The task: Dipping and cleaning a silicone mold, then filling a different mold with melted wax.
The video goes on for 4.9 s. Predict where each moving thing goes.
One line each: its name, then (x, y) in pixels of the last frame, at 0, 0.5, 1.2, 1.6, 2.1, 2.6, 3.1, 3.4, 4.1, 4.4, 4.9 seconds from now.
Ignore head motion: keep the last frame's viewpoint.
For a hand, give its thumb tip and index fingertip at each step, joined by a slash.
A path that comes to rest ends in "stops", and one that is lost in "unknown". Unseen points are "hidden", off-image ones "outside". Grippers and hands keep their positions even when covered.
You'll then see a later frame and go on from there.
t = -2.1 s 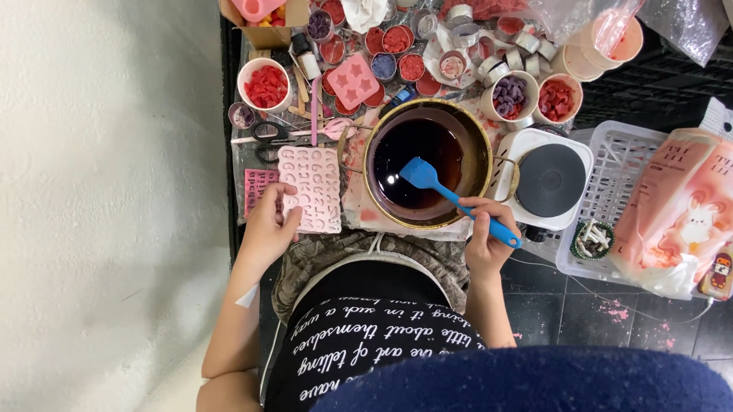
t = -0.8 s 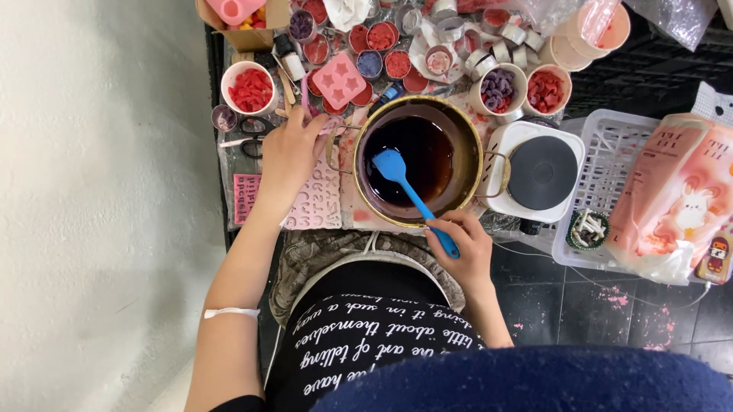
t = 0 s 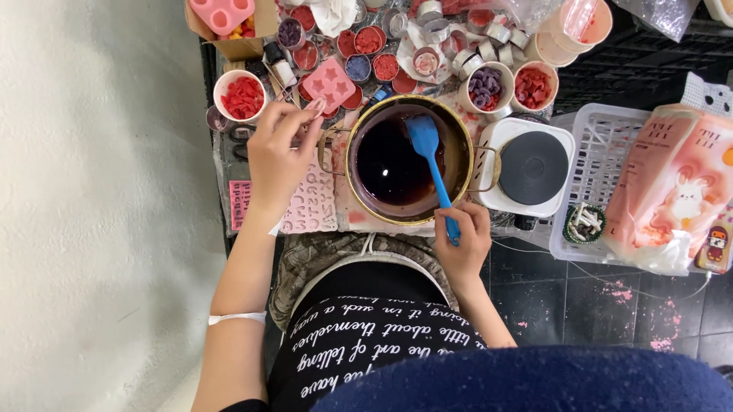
long pink spoon: (300, 119) (391, 142) (440, 196) (445, 205) (451, 222) (434, 193) (418, 204) (418, 204) (362, 204) (367, 204) (430, 202)
small tin with purple wax residue: (218, 118) (218, 118) (212, 124) (202, 115) (324, 86) stops
left hand: (320, 118)/(313, 114) (399, 201)/(400, 192) (225, 125)/(199, 99) (222, 123)/(191, 99) (338, 100)/(319, 53) (364, 200)/(337, 130) (327, 176)/(313, 135) (265, 185)/(267, 147) (231, 208)/(261, 147) (239, 205)/(266, 149) (274, 207)/(290, 150)
right hand: (437, 213)/(444, 211) (424, 204)/(406, 201) (438, 190)/(425, 200) (435, 201)/(425, 202) (456, 222)/(450, 218) (434, 196)/(438, 193) (433, 217)/(438, 217) (436, 219)/(436, 217) (379, 223)/(382, 219) (387, 224)/(387, 220) (445, 224)/(447, 224)

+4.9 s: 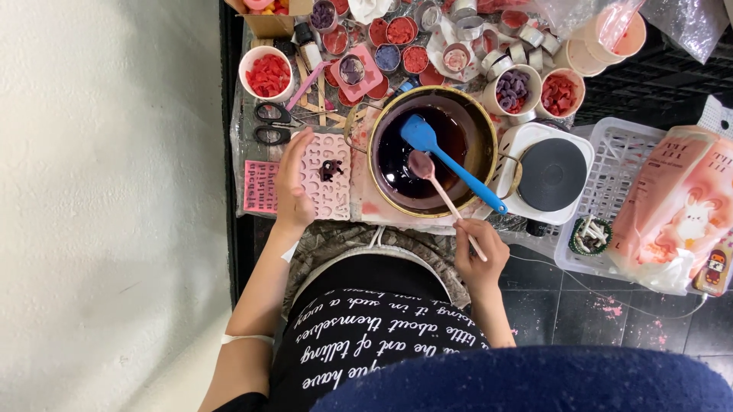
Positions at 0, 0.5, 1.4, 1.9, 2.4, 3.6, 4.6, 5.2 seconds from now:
long pink spoon: (447, 200) (432, 201) (379, 202) (450, 197) (436, 201) (445, 199) (395, 200) (430, 195)
left hand: (294, 191)/(310, 135) (289, 207)/(304, 139) (247, 210)/(263, 137) (282, 204)/(299, 144) (261, 208)/(277, 143) (250, 209)/(264, 145) stops
right hand: (460, 224)/(462, 223) (456, 221)/(452, 216) (406, 225)/(405, 223) (470, 224)/(463, 218) (475, 217)/(460, 212) (482, 221)/(469, 215) (427, 217)/(416, 212) (466, 215)/(454, 213)

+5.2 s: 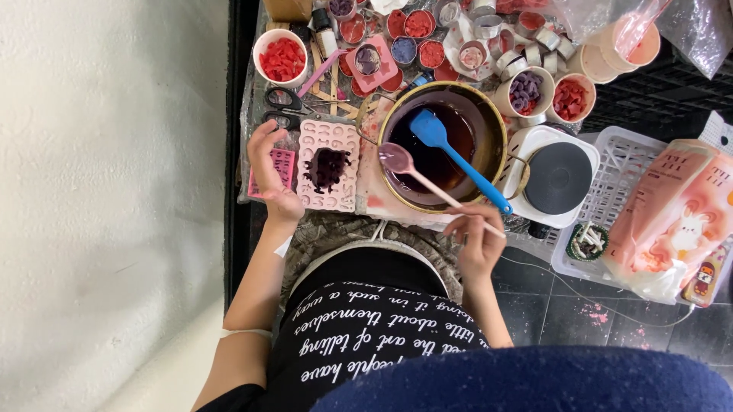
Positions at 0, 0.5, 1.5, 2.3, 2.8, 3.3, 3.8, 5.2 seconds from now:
long pink spoon: (440, 192) (441, 202) (398, 193) (443, 201) (398, 193) (413, 191) (445, 200) (425, 191)
right hand: (475, 215)/(464, 212) (473, 220)/(460, 218) (428, 218)/(419, 214) (477, 221)/(464, 218) (428, 207)/(417, 206) (444, 214)/(435, 210) (468, 226)/(458, 226) (462, 211)/(448, 208)

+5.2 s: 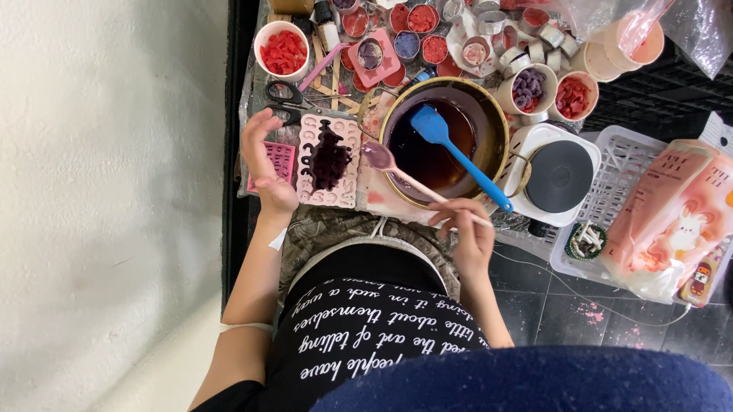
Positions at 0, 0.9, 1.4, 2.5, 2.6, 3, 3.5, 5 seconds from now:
long pink spoon: (426, 190) (441, 195) (409, 195) (455, 198) (451, 197) (432, 184) stops
left hand: (260, 180)/(274, 117) (248, 178)/(275, 118) (258, 152)/(280, 121) (296, 138)/(300, 131) (304, 136)/(307, 131) (381, 161)/(385, 154) (354, 155)/(359, 152) (310, 132)/(302, 113)
right hand: (463, 210)/(449, 207) (479, 219)/(463, 216) (445, 216)/(428, 214) (487, 224)/(472, 219) (474, 226)/(465, 219) (497, 230)/(505, 217) (490, 201)/(499, 181) (485, 207)/(493, 193)

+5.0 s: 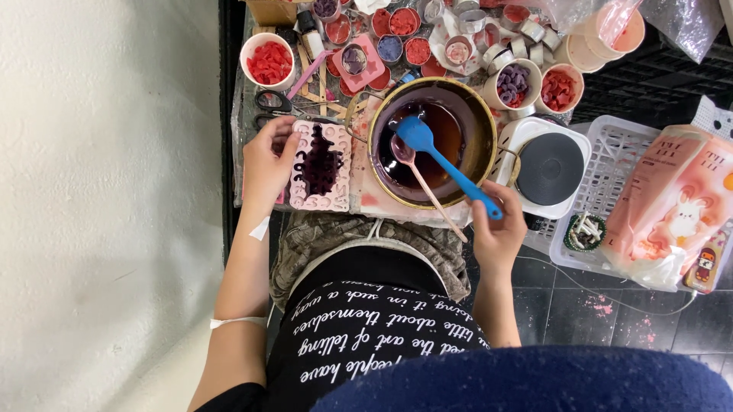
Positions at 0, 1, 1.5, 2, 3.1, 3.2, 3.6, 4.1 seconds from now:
blue silicone spatula: (447, 165) (394, 155) (365, 168) (356, 182) (364, 196) (365, 196) (366, 195) (394, 204)
left hand: (298, 135)/(290, 117) (294, 134)/(292, 125) (291, 137)/(291, 125) (291, 134)/(291, 124) (290, 137)/(291, 121) (292, 135)/(293, 124) (295, 135)/(289, 128) (276, 130)/(272, 116)
right hand: (475, 201)/(482, 186) (420, 145)/(425, 144) (386, 179)/(397, 174) (378, 201)/(373, 197) (381, 233)/(377, 223) (383, 233)/(379, 223) (385, 232)/(381, 223) (416, 226)/(411, 224)

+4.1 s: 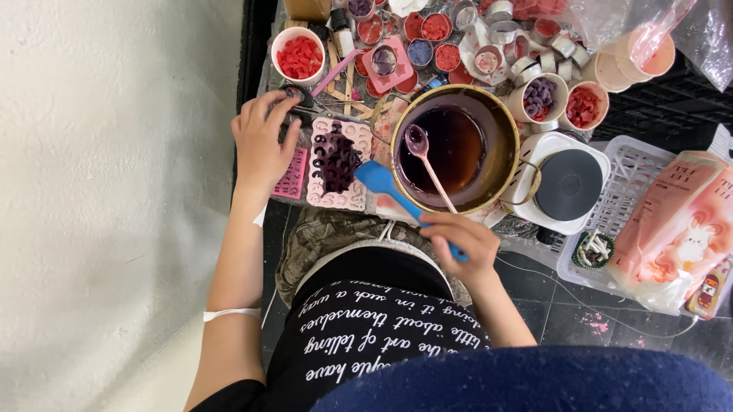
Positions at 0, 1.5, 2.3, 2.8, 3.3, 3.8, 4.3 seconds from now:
blue silicone spatula: (409, 207) (362, 194) (363, 179) (359, 171) (399, 162) (396, 133) (410, 149)
left hand: (297, 124)/(294, 109) (292, 143)/(291, 131) (294, 148)/(293, 141) (292, 150)/(290, 142) (291, 148)/(290, 142) (291, 149)/(290, 143) (321, 132)/(320, 124)
right hand: (432, 230)/(427, 228) (376, 247)/(379, 229) (372, 229)/(375, 214) (373, 210)/(373, 201) (425, 161)/(432, 152) (421, 122)/(425, 123) (429, 143)/(438, 139)

